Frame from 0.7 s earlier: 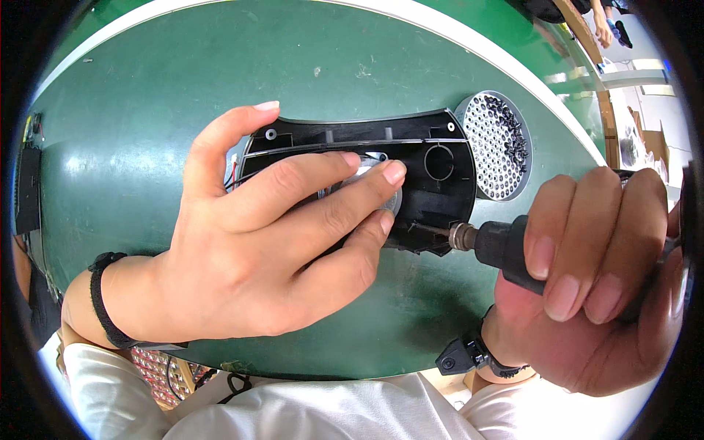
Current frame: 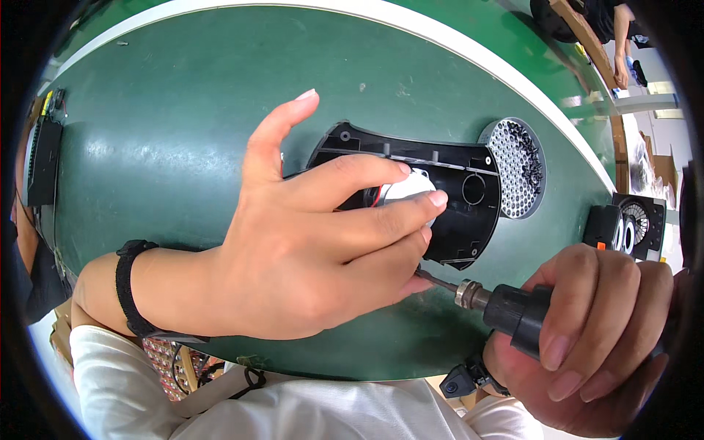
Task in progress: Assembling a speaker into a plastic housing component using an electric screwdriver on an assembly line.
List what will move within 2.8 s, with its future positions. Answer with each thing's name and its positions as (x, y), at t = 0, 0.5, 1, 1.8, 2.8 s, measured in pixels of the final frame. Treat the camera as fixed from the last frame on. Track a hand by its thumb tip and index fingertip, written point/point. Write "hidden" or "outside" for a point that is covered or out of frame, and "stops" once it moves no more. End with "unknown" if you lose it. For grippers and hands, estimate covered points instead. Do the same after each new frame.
black electric screwdriver: hidden hidden hidden (514, 261) (490, 251)
black plastic housing with speaker: (405, 194) (411, 193) (416, 185) stops
left hand: (390, 285)/(399, 239) (384, 278)/(395, 251) (388, 278)/(420, 229) (368, 257)/(410, 219) (372, 250)/(413, 218)

